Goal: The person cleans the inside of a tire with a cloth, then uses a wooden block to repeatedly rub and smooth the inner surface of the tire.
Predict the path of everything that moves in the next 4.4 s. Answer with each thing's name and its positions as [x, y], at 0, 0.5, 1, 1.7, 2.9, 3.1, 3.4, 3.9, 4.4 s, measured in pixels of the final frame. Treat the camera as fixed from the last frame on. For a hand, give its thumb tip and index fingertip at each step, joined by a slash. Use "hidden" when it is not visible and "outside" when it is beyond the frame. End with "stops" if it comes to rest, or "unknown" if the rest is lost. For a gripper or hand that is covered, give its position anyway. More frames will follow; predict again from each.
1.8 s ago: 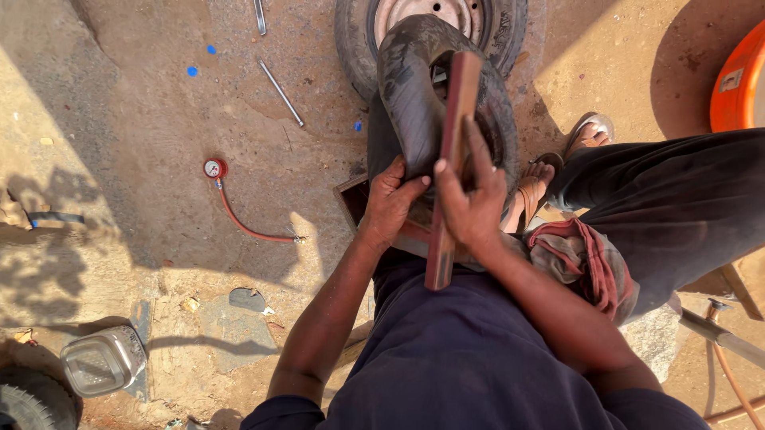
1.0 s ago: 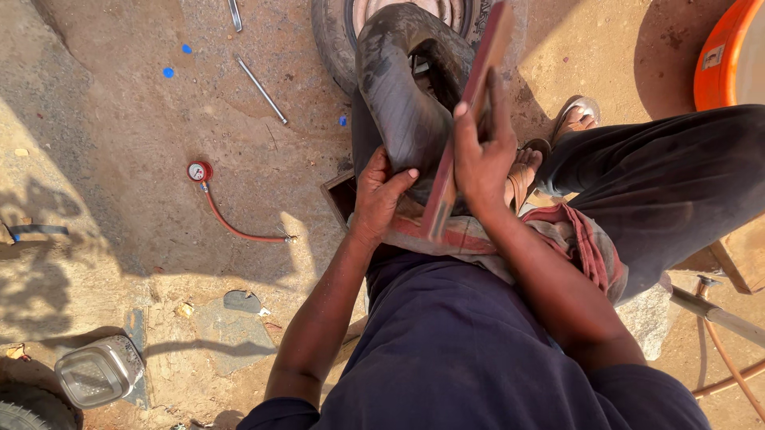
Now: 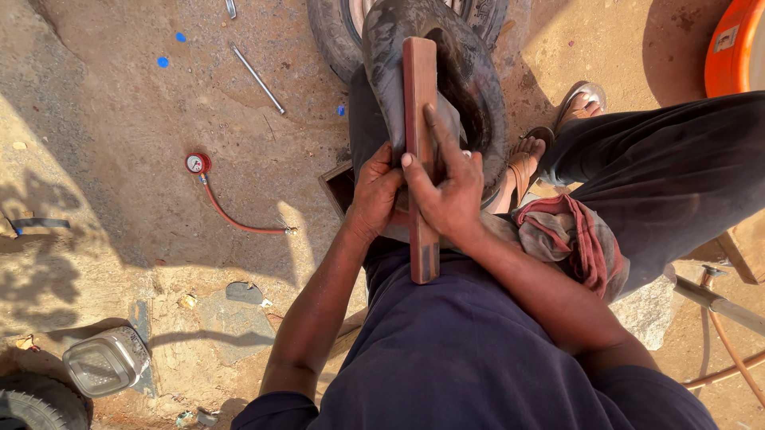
wooden sanding block: [422, 159] [419, 123] [423, 104] [447, 123] [448, 87] [420, 148] [461, 83] [465, 93] [438, 133]
black rubber inner tube: [433, 86] [430, 89] [426, 94] [422, 94] [424, 94] [428, 90] [423, 93] stops
left hand: [407, 170]/[417, 136] [405, 169]/[415, 138] [400, 178]/[410, 144] [398, 173]/[405, 150] [397, 178]/[407, 144] [397, 172]/[405, 143] [397, 178]/[407, 154] [397, 178]/[407, 159] [396, 178]/[405, 165]
right hand: [428, 137]/[457, 91] [416, 120]/[447, 74] [417, 100]/[451, 59] [445, 95]/[485, 57] [442, 68]/[480, 35] [419, 130]/[453, 88] [455, 68]/[494, 39] [454, 90]/[486, 57] [435, 115]/[467, 80]

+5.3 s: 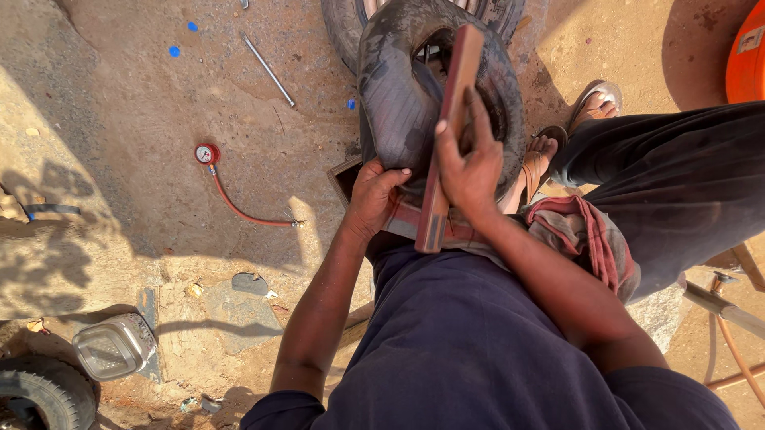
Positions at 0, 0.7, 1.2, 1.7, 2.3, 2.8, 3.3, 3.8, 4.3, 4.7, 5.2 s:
wooden sanding block: [449, 137] [458, 91] [466, 87] [517, 125] [417, 148] [416, 158] [422, 135] [425, 111] [436, 101] [430, 123] [438, 109]
black rubber inner tube: [434, 88] [432, 93] [430, 94] [482, 118] [417, 89] [433, 107] [437, 94] [439, 91] [439, 100] [442, 88] [442, 92]
left hand: [406, 171]/[416, 155] [409, 172]/[416, 160] [409, 174]/[418, 157] [455, 185]/[454, 170] [414, 155]/[416, 131] [410, 169]/[420, 147] [410, 173]/[423, 157] [409, 176]/[425, 154] [411, 176]/[424, 150] [410, 177]/[424, 164] [411, 176]/[421, 170]
right hand: [449, 114]/[484, 81] [455, 75]/[493, 44] [460, 71]/[502, 40] [507, 118]/[540, 89] [408, 128]/[425, 93] [411, 135]/[425, 95] [417, 117]/[440, 73] [420, 109]/[447, 66] [431, 88]/[460, 51] [426, 116]/[453, 76] [433, 100]/[459, 62]

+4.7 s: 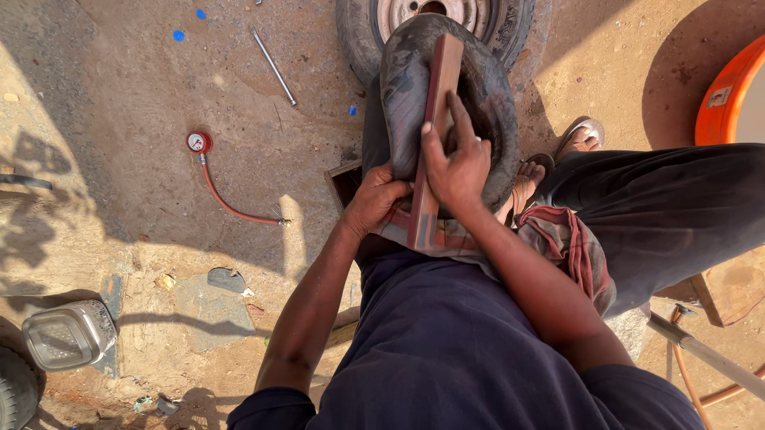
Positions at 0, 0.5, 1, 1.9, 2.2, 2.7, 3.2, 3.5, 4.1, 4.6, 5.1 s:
wooden sanding block: [434, 141] [442, 129] [454, 118] [465, 106] [431, 161] [439, 135] [441, 122] [427, 172] [436, 124] [447, 110] [463, 104]
left hand: [407, 191]/[422, 180] [408, 190]/[419, 185] [409, 188]/[413, 190] [411, 188]/[422, 182] [409, 188]/[421, 180] [410, 192]/[422, 186] [411, 190]/[420, 178] [411, 188]/[416, 165] [413, 187]/[424, 172] stops
right hand: [431, 134]/[460, 99] [438, 120]/[467, 87] [448, 104]/[482, 74] [462, 93]/[492, 67] [429, 152]/[452, 118] [437, 137]/[464, 105] [438, 113]/[467, 82] [443, 134]/[472, 103] [435, 112]/[469, 79] [449, 94]/[481, 64] [462, 86]/[498, 58]

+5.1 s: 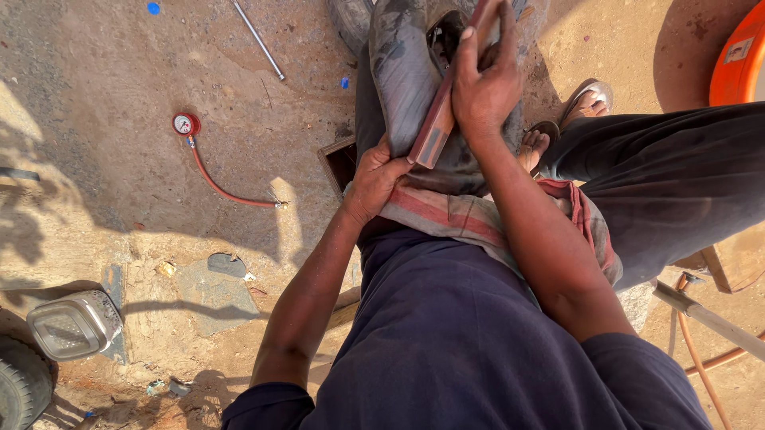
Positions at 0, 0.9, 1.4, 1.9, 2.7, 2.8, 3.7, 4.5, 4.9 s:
wooden sanding block: [464, 62] [463, 56] [477, 65] [473, 78] [464, 59] [469, 80] [469, 77] [460, 64] [450, 72]
right hand: [462, 40]/[503, 6] [460, 36]/[498, 5] [472, 44]/[516, 12] [465, 68]/[505, 33] [462, 41]/[501, 7] [458, 74]/[494, 39] [459, 67]/[494, 34] [460, 40]/[495, 5] [448, 51]/[482, 20]

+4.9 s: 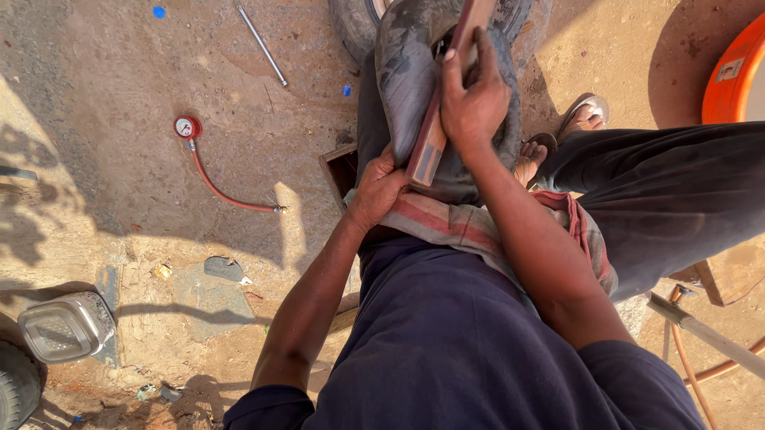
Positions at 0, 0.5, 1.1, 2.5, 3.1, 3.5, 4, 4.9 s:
wooden sanding block: [452, 79] [462, 65] [474, 91] [460, 115] [431, 125] [428, 139] [426, 137] [424, 147]
left hand: [407, 169]/[421, 152] [407, 167]/[419, 158] [409, 161]/[412, 165] [410, 161]/[419, 150] [409, 167]/[422, 158] [408, 166]/[419, 153] stops
right hand: [451, 58]/[484, 29] [460, 47]/[495, 19] [465, 80]/[500, 50] [461, 98]/[493, 66] [430, 113]/[459, 74] [435, 122]/[465, 85] [431, 118]/[459, 78] [426, 131]/[451, 94]

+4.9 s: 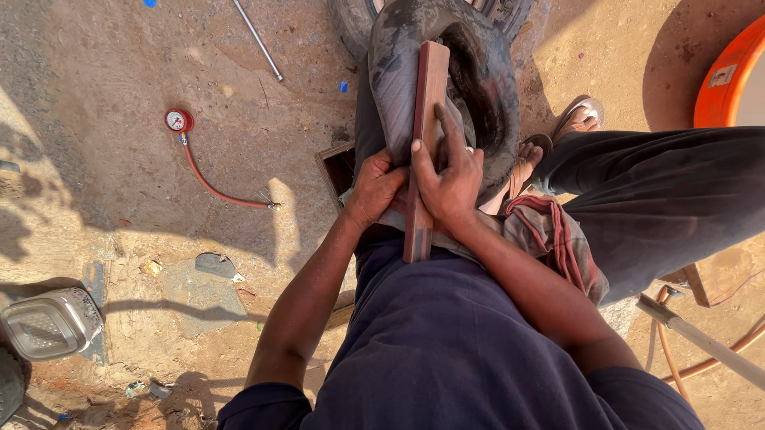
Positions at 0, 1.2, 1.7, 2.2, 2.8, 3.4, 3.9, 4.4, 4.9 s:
wooden sanding block: [426, 152] [476, 90] [469, 111] [457, 125] [427, 132] [458, 80] [472, 74] [480, 83] [485, 86]
left hand: [411, 165]/[420, 153] [415, 163]/[421, 141] [415, 163]/[420, 138] [414, 164]/[421, 139] [411, 169]/[424, 152] [410, 166]/[425, 149] [415, 169]/[427, 156] [412, 171]/[415, 174] [414, 165]/[421, 164]
right hand: [428, 136]/[454, 100] [470, 77]/[505, 50] [452, 105]/[485, 71] [456, 107]/[491, 74] [429, 115]/[458, 80] [456, 67]/[490, 35] [470, 59]/[506, 29] [478, 63]/[516, 35] [479, 72]/[516, 46]

